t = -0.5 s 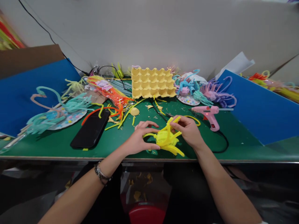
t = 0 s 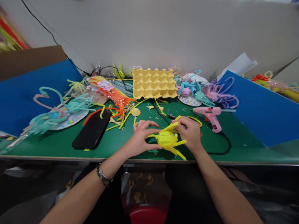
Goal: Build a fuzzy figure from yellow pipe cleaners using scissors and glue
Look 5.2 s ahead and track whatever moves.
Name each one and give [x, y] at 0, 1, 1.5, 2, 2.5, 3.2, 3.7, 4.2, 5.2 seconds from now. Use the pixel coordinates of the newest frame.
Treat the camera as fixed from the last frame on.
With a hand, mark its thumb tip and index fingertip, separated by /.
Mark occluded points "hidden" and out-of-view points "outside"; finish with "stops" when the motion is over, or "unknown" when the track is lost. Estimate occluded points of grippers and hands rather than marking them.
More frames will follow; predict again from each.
yellow pipe cleaner figure: [167, 139] [162, 129] [162, 132] [157, 132] [158, 130] [156, 131] [156, 138] [148, 135] [142, 133]
left hand: [162, 149]/[162, 134] [159, 140]/[157, 131] [161, 143]/[158, 132] [153, 144]/[153, 127] [147, 139]/[147, 129] [131, 125]/[135, 119] [146, 121]/[149, 114] [142, 118]/[145, 105] [140, 136]/[140, 125]
right hand: [172, 121]/[179, 130] [158, 137]/[166, 113] [158, 139]/[163, 116] [158, 145]/[160, 118] [161, 136]/[161, 116] [170, 130]/[172, 109] [162, 132]/[159, 120] [153, 123]/[154, 126] [161, 128]/[162, 128]

